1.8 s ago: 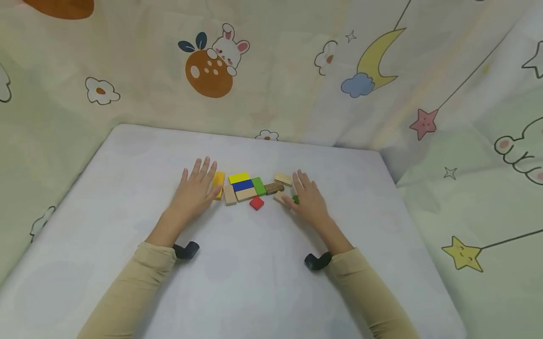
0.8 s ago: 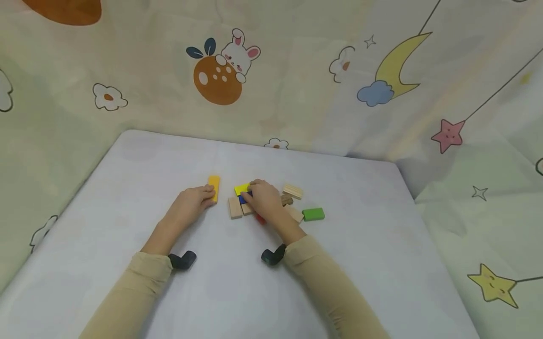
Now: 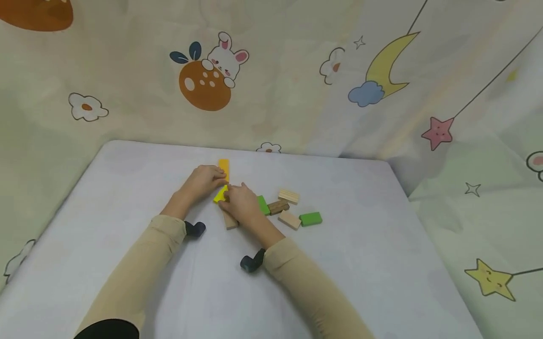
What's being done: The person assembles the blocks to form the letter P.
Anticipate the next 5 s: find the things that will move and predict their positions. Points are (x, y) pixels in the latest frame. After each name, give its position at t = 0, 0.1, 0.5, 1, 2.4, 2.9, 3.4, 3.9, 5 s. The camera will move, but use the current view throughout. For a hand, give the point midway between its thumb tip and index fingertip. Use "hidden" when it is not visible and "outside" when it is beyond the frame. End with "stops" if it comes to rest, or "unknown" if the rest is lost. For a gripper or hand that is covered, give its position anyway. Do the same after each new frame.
long orange block: (224, 170) (225, 171) (224, 178) (220, 186) (218, 210) (218, 215) stops
yellow block: (221, 195) (220, 197) (217, 201) (216, 211) (215, 239) (215, 246) stops
blue block: (244, 207) (244, 207) (244, 207) (244, 207) (240, 211) (239, 205) (235, 197) (224, 192) (220, 191)
left hand: (226, 180) (226, 181) (224, 187) (221, 195) (220, 222) (219, 228) stops
right hand: (223, 200) (222, 201) (219, 207) (218, 216) (240, 213) (239, 206) (235, 198) (225, 191) (220, 191)

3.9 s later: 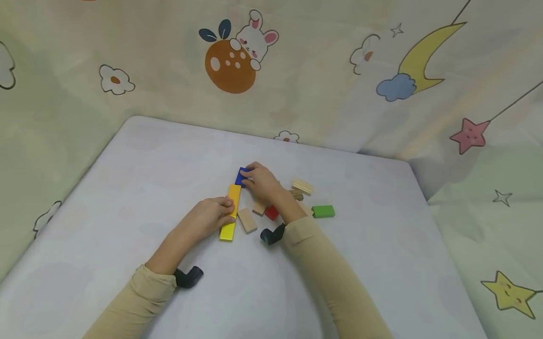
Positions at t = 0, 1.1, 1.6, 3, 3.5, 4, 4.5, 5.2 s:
plain wooden block: (259, 208) (259, 208) (259, 208) (259, 208) (260, 206) (258, 189) (247, 163) (240, 161)
left hand: (235, 215) (236, 214) (237, 203) stops
right hand: (242, 177) (238, 176) (238, 176) (257, 196) (260, 206) (258, 190) (248, 160) (241, 159)

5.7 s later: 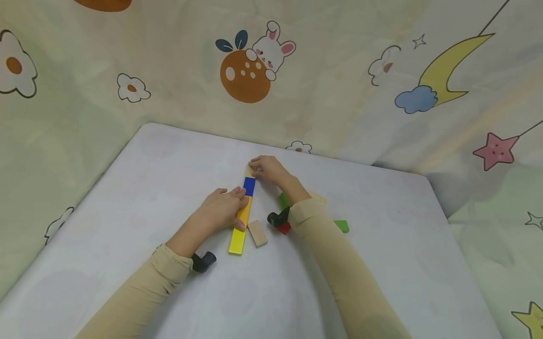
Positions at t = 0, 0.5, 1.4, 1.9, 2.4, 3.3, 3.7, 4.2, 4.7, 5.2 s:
green block: (283, 201) (283, 201) (283, 201) (283, 201) (283, 201) (283, 201) (290, 203) (290, 203) (291, 202) (292, 172)
left hand: (248, 214) (248, 215) (248, 209) (251, 204) (251, 202) stops
right hand: (251, 169) (251, 168) (252, 169) (251, 168) (255, 163) (267, 174) (282, 200) (286, 204) (289, 202) (291, 173)

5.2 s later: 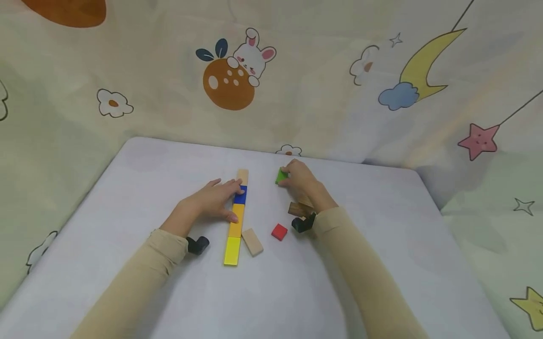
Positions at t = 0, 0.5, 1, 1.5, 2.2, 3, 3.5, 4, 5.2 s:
green block: (282, 176) (265, 162) (250, 161) (245, 161) stops
dark brown wooden block: (300, 209) (300, 209) (300, 209) (300, 209) (300, 209) (300, 209) (300, 209) (299, 209) (262, 163)
right hand: (281, 176) (265, 163) (252, 158) (246, 159) (245, 161) (248, 162) (287, 193) (305, 215) (265, 167)

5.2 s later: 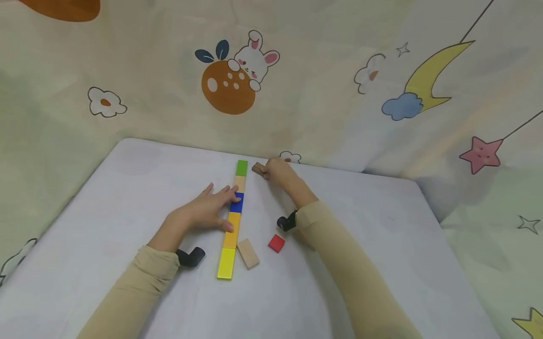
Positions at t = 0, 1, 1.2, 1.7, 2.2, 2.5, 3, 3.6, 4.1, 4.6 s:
pale striped wooden block: hidden hidden hidden (310, 212) (310, 213) (309, 211) (280, 182) (274, 174) stops
right hand: (264, 173) (260, 167) (260, 167) (302, 196) (320, 223) (315, 219) (287, 188) (280, 178) (283, 183) (305, 235)

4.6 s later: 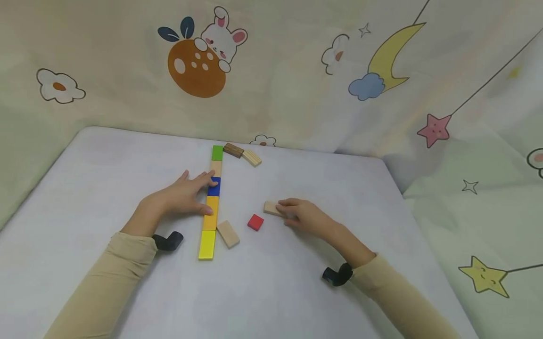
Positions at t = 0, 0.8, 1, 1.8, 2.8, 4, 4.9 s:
plain wooden block: (274, 208) (264, 183) (263, 177) (263, 171) stops
green block: (302, 218) (302, 218) (302, 218) (302, 218) (306, 217) (260, 189) (260, 187)
right hand: (281, 215) (268, 189) (267, 183) (266, 177) (308, 217) (265, 187) (265, 185)

